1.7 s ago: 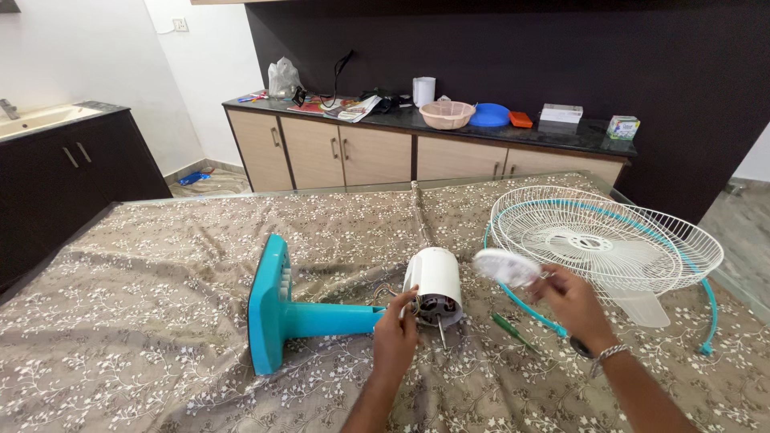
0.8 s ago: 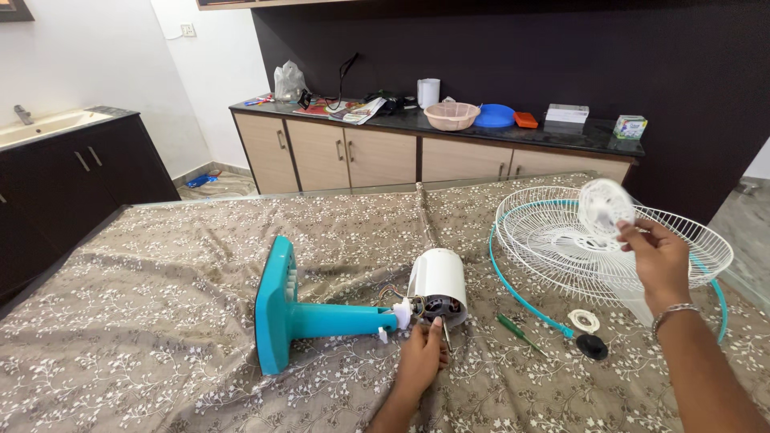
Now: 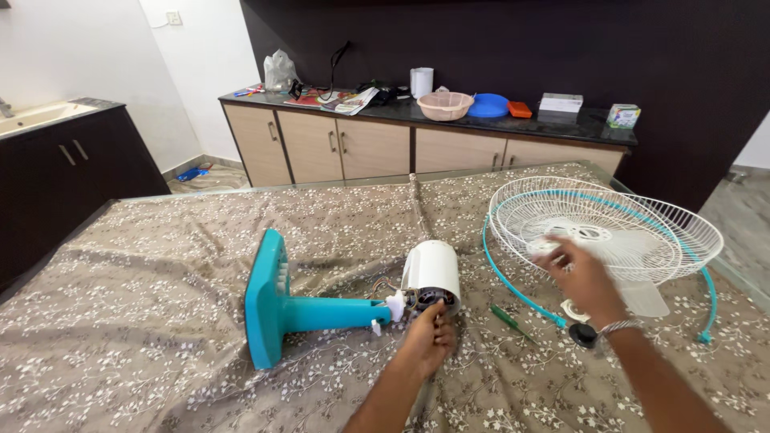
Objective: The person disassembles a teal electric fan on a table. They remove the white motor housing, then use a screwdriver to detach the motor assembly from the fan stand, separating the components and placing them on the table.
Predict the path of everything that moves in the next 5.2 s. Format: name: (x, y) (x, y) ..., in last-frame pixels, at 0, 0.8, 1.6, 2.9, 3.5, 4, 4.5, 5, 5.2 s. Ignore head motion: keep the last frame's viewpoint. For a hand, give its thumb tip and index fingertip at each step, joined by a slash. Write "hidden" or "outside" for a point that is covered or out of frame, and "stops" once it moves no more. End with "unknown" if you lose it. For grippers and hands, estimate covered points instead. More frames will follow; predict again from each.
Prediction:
white cylindrical motor housing: (432, 272) (430, 284) (424, 288) (440, 306) (439, 307) (455, 285) (536, 203) (597, 223) (601, 228)
teal fan stand: (294, 310) (284, 310) (283, 289) (313, 268) (314, 267) (313, 267) (309, 267) (305, 271) (305, 273)
metal fan motor: (433, 300) (427, 312) (417, 315) (415, 326) (416, 323) (429, 312) (430, 292) (430, 298) (431, 300)
left hand: (440, 299)/(441, 311) (461, 343)/(453, 339) (443, 344)/(433, 343) (438, 356)/(432, 350) (440, 358)/(430, 353) (445, 350)/(435, 348) (450, 334)/(437, 333) stops
right hand: (533, 262)/(544, 241) (469, 276)/(445, 291) (469, 259)/(462, 253) (470, 330)/(460, 275) (470, 333)/(448, 272) (486, 309)/(454, 252) (542, 247)/(565, 191) (593, 248)/(628, 204) (591, 253)/(628, 211)

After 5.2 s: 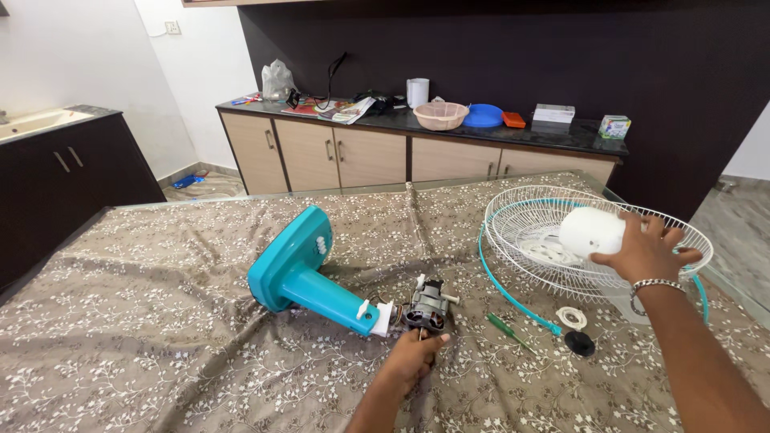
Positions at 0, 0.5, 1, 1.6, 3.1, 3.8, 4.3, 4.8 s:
white cylindrical motor housing: (594, 233) (579, 225) (523, 215) stops
teal fan stand: (303, 280) (305, 280) (305, 280) (301, 284) (313, 309) stops
green screwdriver: (507, 331) (507, 331) (503, 328) (499, 326) (425, 331) (421, 336) stops
left hand: (446, 338)/(435, 342) (432, 348)/(416, 354) (323, 288)/(294, 295) (350, 299)/(350, 304) (378, 329)/(377, 316) stops
right hand: (586, 259)/(621, 218) (560, 247)/(583, 232) (468, 319)/(473, 309) (501, 338)/(510, 320) (421, 339)/(422, 331) (417, 345)/(415, 335) (415, 328)/(433, 337) (403, 344)/(419, 341)

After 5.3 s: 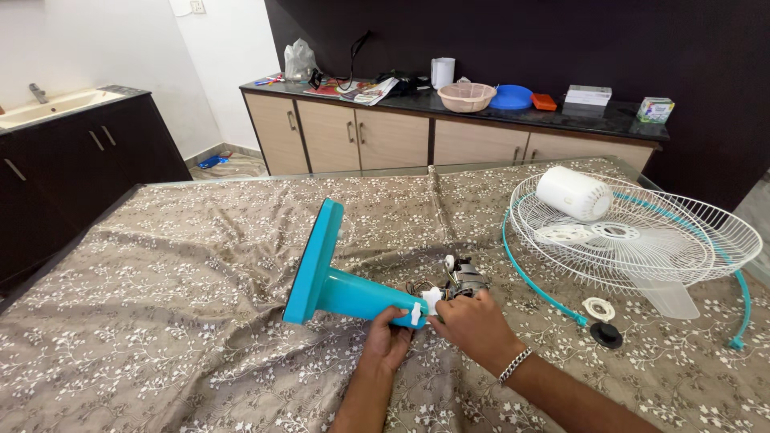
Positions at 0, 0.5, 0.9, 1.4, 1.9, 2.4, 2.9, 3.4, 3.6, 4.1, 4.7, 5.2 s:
teal fan stand: (338, 287) (340, 287) (344, 289) (344, 287) (353, 281) (343, 280) (341, 276) (343, 281) (341, 281) (344, 280) (347, 288) (347, 287)
green screwdriver: (437, 315) (436, 315) (444, 315) (441, 319) (437, 322) (427, 304) (436, 306) (456, 314) (451, 317) (453, 326) (454, 318) (438, 318)
left hand: (401, 310)/(402, 296) (405, 311)/(402, 293) (409, 311)/(401, 290) (408, 310)/(400, 291) (412, 312)/(407, 298) (398, 296)/(405, 293) (401, 295)/(413, 297) (416, 312)/(417, 305) (411, 309)/(415, 304) (412, 310)/(416, 301) (417, 321)/(418, 297) (415, 319)/(418, 295)
right hand: (428, 322)/(445, 317) (440, 315)/(459, 321) (442, 314)/(452, 316) (434, 323)/(456, 327) (447, 331)/(448, 315) (438, 318)/(434, 305) (434, 318)/(434, 303) (456, 323)/(454, 305) (451, 324)/(449, 311) (451, 330)/(450, 318) (447, 325)/(454, 312) (435, 329)/(434, 310)

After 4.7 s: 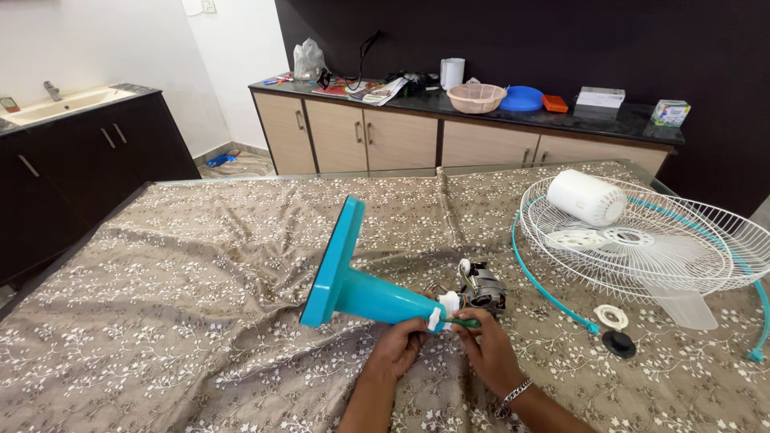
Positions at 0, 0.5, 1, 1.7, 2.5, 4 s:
green screwdriver: (463, 322) (448, 322) (443, 319) (443, 308) (444, 308) (446, 302)
right hand: (456, 329)/(463, 315) (444, 333)/(444, 314) (449, 326)/(443, 315) (459, 314)/(453, 306) (452, 315)/(445, 304) (444, 307)/(443, 297)

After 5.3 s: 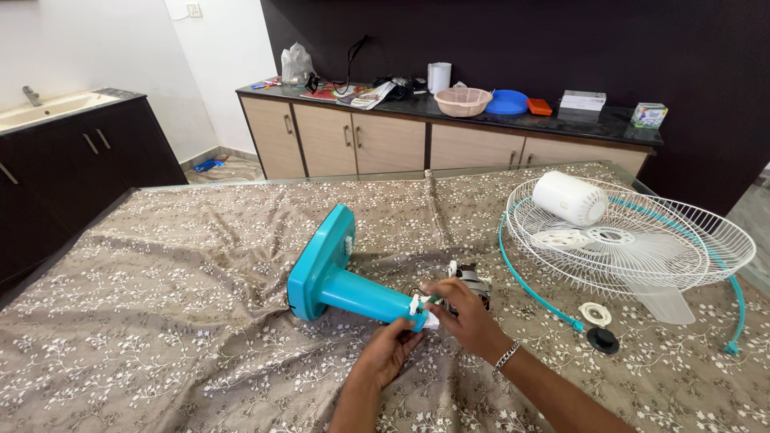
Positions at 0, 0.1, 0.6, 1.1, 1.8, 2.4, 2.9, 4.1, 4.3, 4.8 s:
green screwdriver: (433, 300) (432, 299) (469, 300) (495, 352) (508, 321) (524, 304) (518, 313) (448, 331) (448, 335) (445, 342)
left hand: (411, 322)/(415, 318) (412, 325)/(415, 319) (427, 339)/(431, 335) (463, 347)/(466, 337) (412, 319)/(422, 284) (421, 308)/(419, 300) (424, 330)/(418, 304) (422, 325)/(426, 307) (424, 325)/(418, 313) (414, 333)/(417, 308)
right hand: (429, 309)/(426, 291) (431, 305)/(426, 288) (470, 274)/(464, 263) (485, 324)/(456, 327) (511, 297)/(501, 310) (535, 291)/(512, 304) (524, 299)/(508, 315) (443, 334)/(430, 312) (438, 331)/(430, 314) (433, 334)/(427, 319)

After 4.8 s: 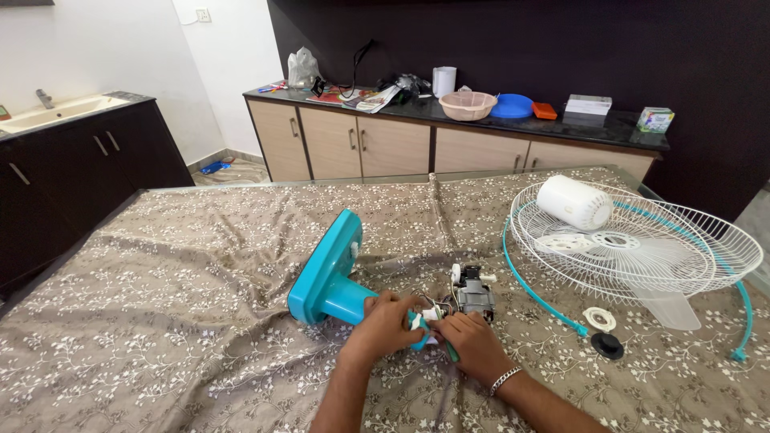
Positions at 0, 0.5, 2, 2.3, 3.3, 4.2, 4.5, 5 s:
teal fan stand: (340, 290) (343, 290) (342, 288) (345, 284) (344, 272) stops
green screwdriver: (450, 349) (451, 351) (453, 350) (471, 321) (456, 337) (586, 231) (640, 221) (646, 224)
left hand: (419, 339)/(421, 313) (423, 326)/(411, 311) (424, 323)/(416, 319) (425, 317)/(416, 313) (417, 314)/(409, 294) (318, 256)/(343, 232) (288, 254)/(317, 225) (415, 280)/(408, 247)
right hand: (438, 340)/(431, 325) (439, 339)/(432, 325) (444, 339)/(429, 318) (458, 307)/(448, 295) (447, 326)/(433, 303) (611, 225)/(591, 239) (664, 215)/(651, 229) (671, 216)/(651, 225)

